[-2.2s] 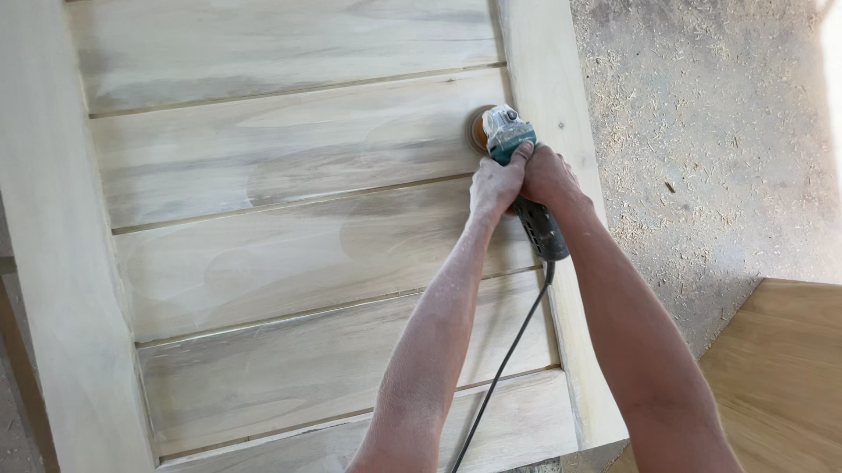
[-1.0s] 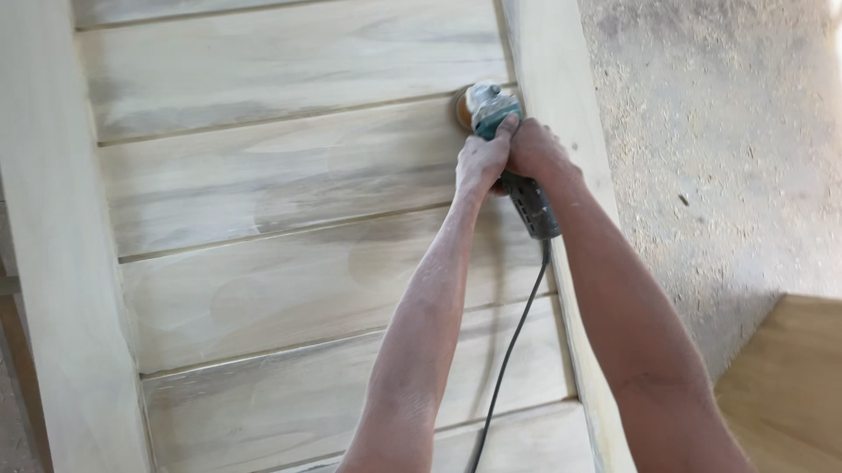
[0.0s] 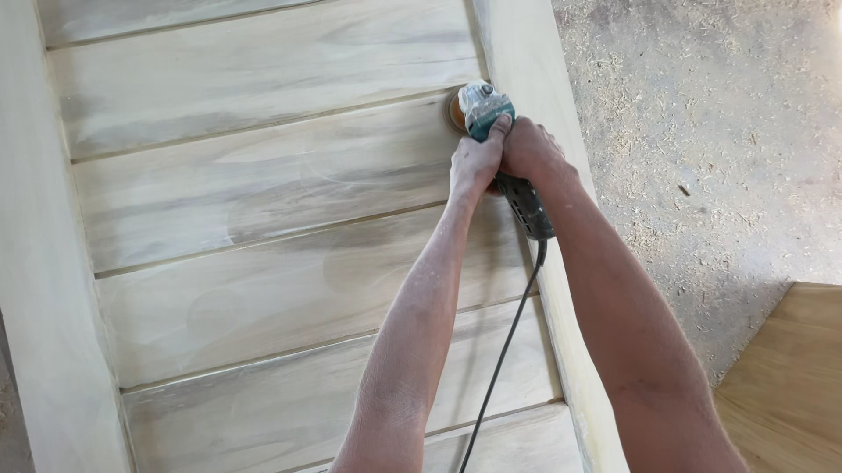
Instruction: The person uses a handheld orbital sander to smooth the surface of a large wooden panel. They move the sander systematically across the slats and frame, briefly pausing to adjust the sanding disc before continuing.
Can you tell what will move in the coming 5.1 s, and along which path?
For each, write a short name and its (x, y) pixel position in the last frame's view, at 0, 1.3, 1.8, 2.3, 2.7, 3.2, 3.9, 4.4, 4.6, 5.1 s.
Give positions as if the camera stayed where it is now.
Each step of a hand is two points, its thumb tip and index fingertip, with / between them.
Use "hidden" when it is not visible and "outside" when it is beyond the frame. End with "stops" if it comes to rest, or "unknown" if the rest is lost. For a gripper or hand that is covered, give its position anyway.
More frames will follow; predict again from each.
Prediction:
teal corded handheld disc sander: (500, 145) outside outside outside outside outside outside outside outside outside
left hand: (505, 116)/(488, 152) outside outside outside outside outside outside outside outside outside
right hand: (492, 153)/(508, 148) outside outside outside outside outside outside outside outside outside

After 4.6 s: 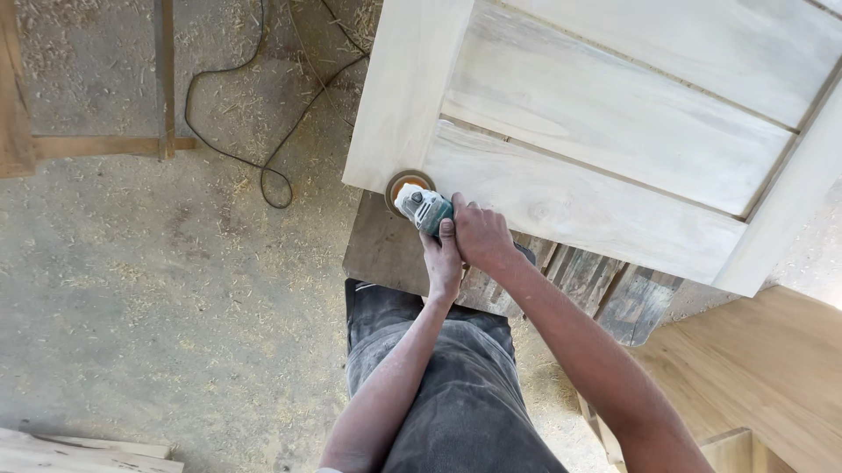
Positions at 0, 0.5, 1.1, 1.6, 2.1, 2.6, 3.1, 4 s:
teal corded handheld disc sander: (443, 221) (446, 188) (439, 187) (602, 236) (681, 252) (734, 255) (580, 242) (705, 248)
left hand: (448, 217)/(431, 206) (454, 190)/(435, 184) (451, 186)/(440, 176) (621, 238)/(580, 224) (703, 255)/(656, 243) (764, 254)/(708, 245) (608, 239)/(578, 231) (737, 245)/(679, 235)
right hand: (457, 217)/(462, 201) (462, 194)/(470, 171) (460, 193)/(471, 177) (615, 247)/(624, 239) (679, 269)/(698, 257) (731, 258)/(747, 260) (583, 245)/(592, 242) (697, 251)/(713, 250)

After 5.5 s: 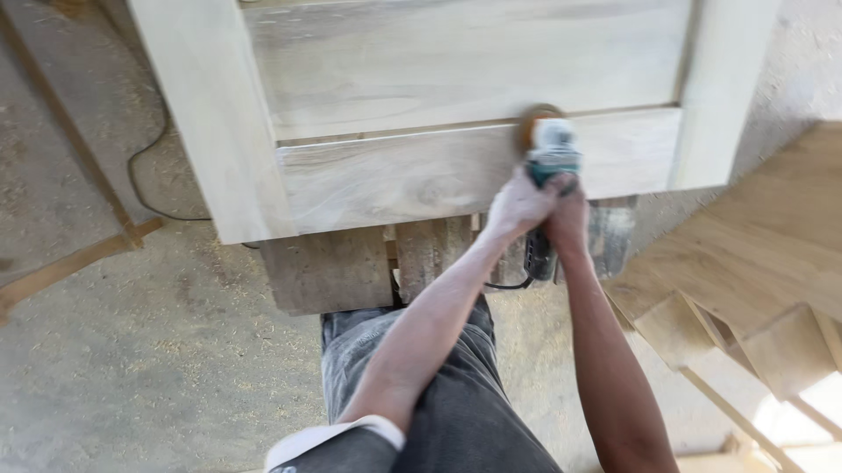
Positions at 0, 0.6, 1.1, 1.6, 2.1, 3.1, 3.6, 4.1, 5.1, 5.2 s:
teal corded handheld disc sander: (550, 181) (305, 221) (475, 190) (437, 219) (408, 253) (679, 210) (513, 234) (652, 181) (510, 223) (534, 222)
left hand: (568, 173)/(533, 179) (294, 222)/(296, 211) (482, 188)/(457, 188) (442, 224)/(425, 222) (414, 255)/(398, 245) (708, 208)/(660, 201) (529, 238)/(496, 225) (678, 176)/(627, 175) (351, 207)/(323, 174) (385, 214)/(363, 176)
right hand: (548, 183)/(555, 181) (307, 223)/(323, 208) (471, 202)/(488, 190) (440, 235)/(456, 219) (408, 259)/(425, 243) (668, 209)/(668, 208) (516, 242)/(529, 228) (632, 183)/(638, 180) (483, 229)/(507, 209) (511, 217)/(529, 208)

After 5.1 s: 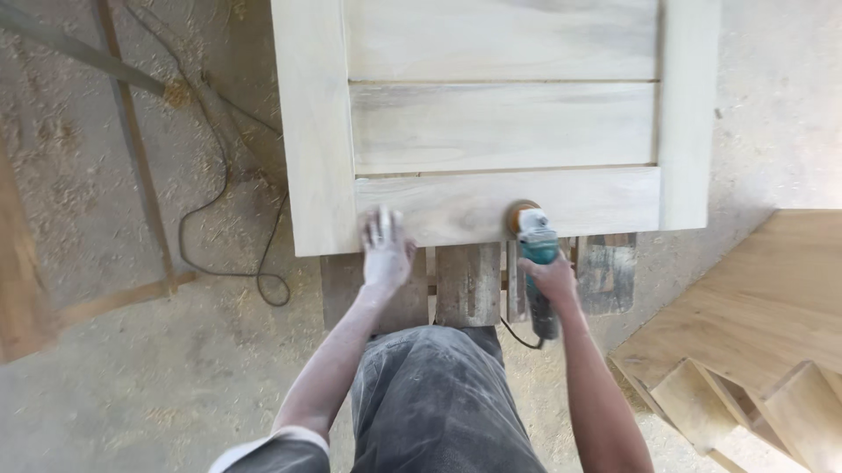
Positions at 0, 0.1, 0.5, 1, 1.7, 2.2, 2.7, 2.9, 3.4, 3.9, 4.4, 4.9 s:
teal corded handheld disc sander: (539, 260) (559, 261) (547, 304) (486, 296) (427, 235) (406, 239) (433, 284) (440, 280) (449, 274) (453, 270) (456, 262) (457, 246)
left hand: (410, 238)/(391, 210) (439, 245)/(425, 212) (512, 398)/(528, 372) (437, 352)/(445, 303) (417, 275)/(399, 242) (419, 281)/(388, 257) (436, 322)/(410, 297) (434, 319)/(413, 290) (442, 310)/(421, 277) (449, 301)/(426, 265) (451, 294)/(426, 258) (452, 273)/(428, 240)
right hand: (518, 263)/(536, 251) (541, 255)/(553, 251) (556, 279)/(541, 285) (498, 259)/(487, 260) (508, 319)/(518, 305) (545, 327)/(549, 320) (577, 316)/(578, 310) (585, 328)/(585, 322) (610, 356)/(606, 353) (608, 343)/(601, 341) (609, 353)/(603, 352) (602, 340)/(601, 343)

